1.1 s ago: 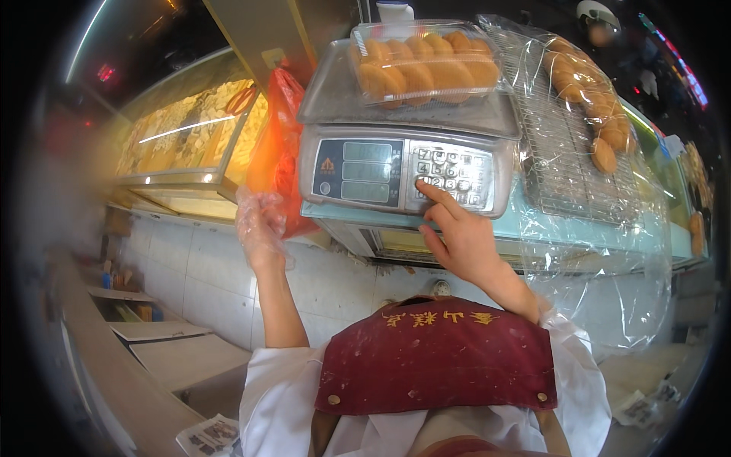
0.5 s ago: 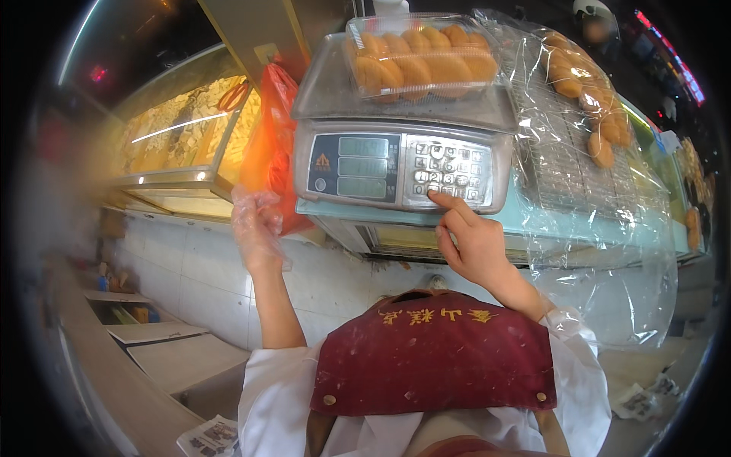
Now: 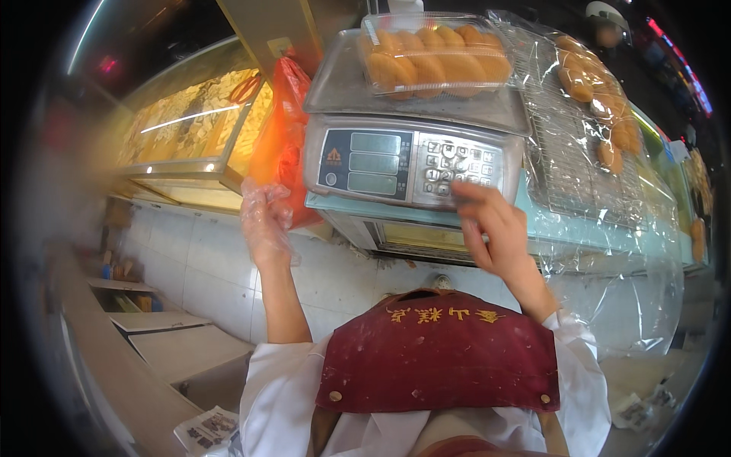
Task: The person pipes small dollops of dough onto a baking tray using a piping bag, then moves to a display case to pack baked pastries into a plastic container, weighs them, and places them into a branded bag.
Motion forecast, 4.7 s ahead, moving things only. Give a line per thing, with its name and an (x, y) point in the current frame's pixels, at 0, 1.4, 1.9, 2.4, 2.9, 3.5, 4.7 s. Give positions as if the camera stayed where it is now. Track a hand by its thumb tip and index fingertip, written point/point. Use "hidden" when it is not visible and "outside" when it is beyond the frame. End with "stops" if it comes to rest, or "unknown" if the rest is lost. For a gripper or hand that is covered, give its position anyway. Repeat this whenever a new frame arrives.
clear plastic container of pastries: (435, 57) (671, 313) (650, 369) (684, 247) (686, 237) stops
branded plastic bag with red lettering: hidden (634, 415) (634, 415) (634, 415) (634, 415) (624, 420) (671, 392)
left hand: (259, 187)/(266, 185) (645, 240)/(642, 210) (654, 329)/(647, 337) (677, 218)/(675, 220) (674, 194)/(673, 181) (701, 238)/(694, 223) (641, 384)/(637, 384)
right hand: (467, 217)/(469, 215) (668, 385)/(688, 346) (651, 414)/(660, 406) (629, 370)/(635, 366) (606, 390)/(610, 390) (592, 422)/(590, 423) (636, 388)/(636, 392)

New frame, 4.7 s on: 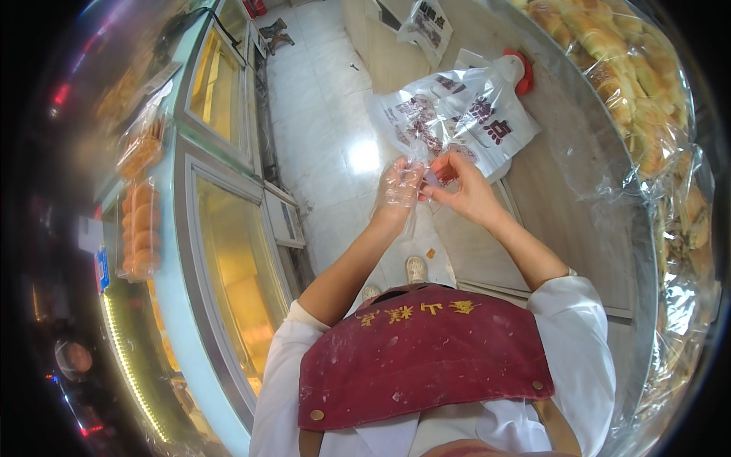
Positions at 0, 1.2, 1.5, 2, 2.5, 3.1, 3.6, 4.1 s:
branded plastic bag with red lettering: (451, 120) (451, 131) (416, 179) (376, 215) (381, 244) (362, 277) (334, 241) (234, 240)
left hand: (421, 164)/(421, 164) (395, 193)/(398, 187) (377, 221)/(381, 218) (331, 247)/(327, 232) (344, 268)/(346, 266) (399, 249)/(399, 249) (289, 221)/(297, 221) (262, 191)/(259, 206)
right hand: (431, 184)/(440, 176) (433, 204)/(429, 202) (410, 239)/(403, 231) (431, 194)/(425, 200) (412, 221)/(425, 229) (384, 238)/(388, 251) (439, 222)/(445, 229) (358, 197)/(350, 184)

